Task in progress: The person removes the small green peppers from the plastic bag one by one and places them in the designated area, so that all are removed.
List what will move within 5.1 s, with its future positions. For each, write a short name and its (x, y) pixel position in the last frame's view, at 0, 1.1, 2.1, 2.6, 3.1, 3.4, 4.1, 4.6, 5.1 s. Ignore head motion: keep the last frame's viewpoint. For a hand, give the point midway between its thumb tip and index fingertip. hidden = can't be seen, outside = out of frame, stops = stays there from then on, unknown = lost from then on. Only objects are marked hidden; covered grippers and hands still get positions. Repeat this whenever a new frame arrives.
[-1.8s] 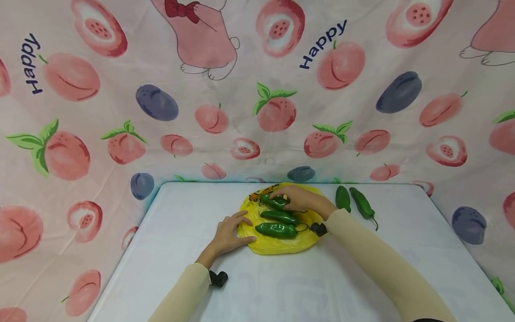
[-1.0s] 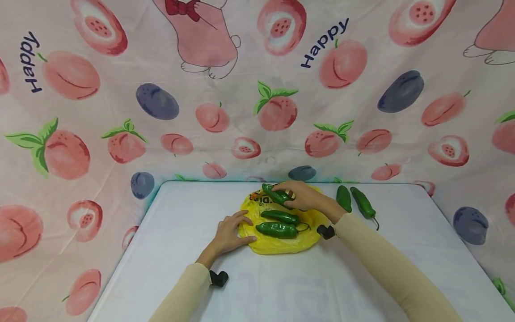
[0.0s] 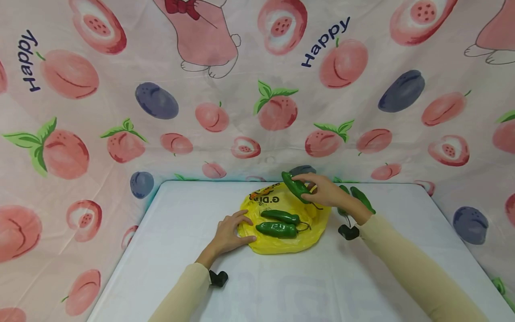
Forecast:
small green pepper: (296, 188) (340, 184) (376, 185) (382, 189) (379, 194) (375, 198) (370, 200) stops
right hand: (297, 188) (343, 184) (378, 185) (383, 188) (380, 192) (376, 196) (370, 198) stops

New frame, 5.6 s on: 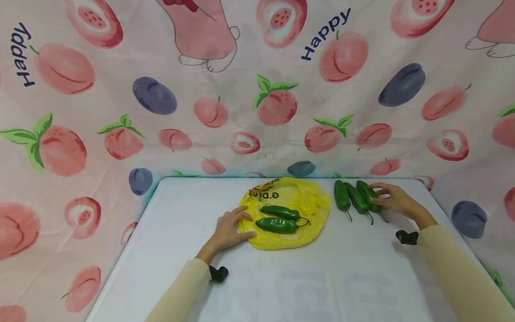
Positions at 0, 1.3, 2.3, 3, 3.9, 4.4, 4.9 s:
right hand: (369, 194) (367, 177) (335, 178) (312, 184) (289, 192) (281, 201) (277, 207)

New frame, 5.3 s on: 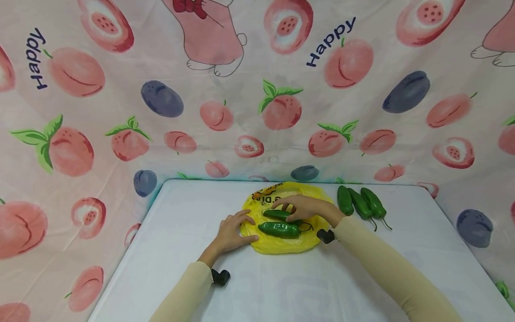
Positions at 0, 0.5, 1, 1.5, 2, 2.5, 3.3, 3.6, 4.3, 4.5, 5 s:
small green pepper: (282, 216) (282, 215) (283, 215) (283, 211) (284, 207) (284, 203) (303, 209) (315, 213) (345, 227) (350, 229) (355, 236)
right hand: (280, 215) (281, 215) (281, 215) (282, 209) (282, 203) (284, 199) (302, 205) (315, 209) (344, 221) (349, 223) (355, 229)

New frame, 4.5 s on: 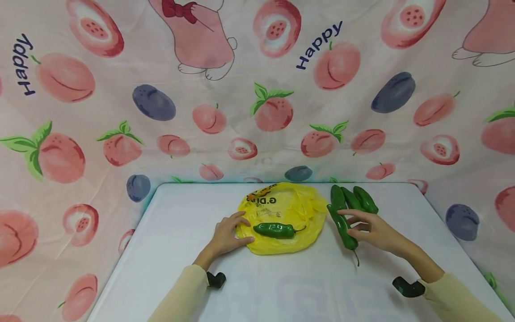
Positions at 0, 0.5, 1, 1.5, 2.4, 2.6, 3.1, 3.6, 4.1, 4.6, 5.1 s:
small green pepper: (343, 227) (348, 233) (351, 236) (352, 235) (352, 235) (349, 235) (346, 236) (344, 238) (342, 231) stops
right hand: (342, 222) (348, 227) (348, 230) (347, 230) (341, 231) (340, 231) (340, 232) (342, 229) (342, 222) (336, 221) (321, 218)

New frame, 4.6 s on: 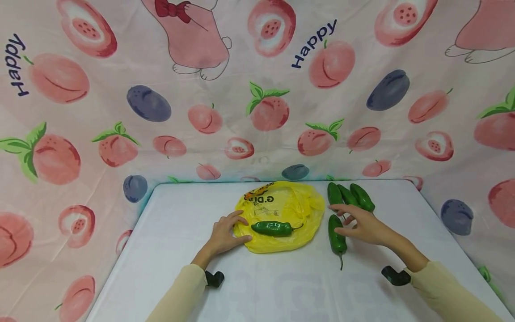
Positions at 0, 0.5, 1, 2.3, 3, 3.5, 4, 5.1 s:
small green pepper: (272, 229) (272, 229) (272, 229) (272, 229) (271, 228) (271, 228) (270, 224) (273, 213)
right hand: (332, 219) (318, 216) (299, 215) (271, 225) (270, 231) (270, 230) (270, 224) (273, 210)

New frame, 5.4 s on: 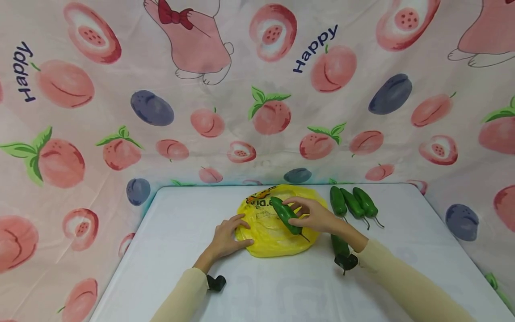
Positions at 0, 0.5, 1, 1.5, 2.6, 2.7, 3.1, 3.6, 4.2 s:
small green pepper: (286, 216) (307, 217) (331, 220) (350, 227) (362, 235) stops
right hand: (286, 213) (307, 215) (331, 217) (349, 222) (363, 229) (362, 229) stops

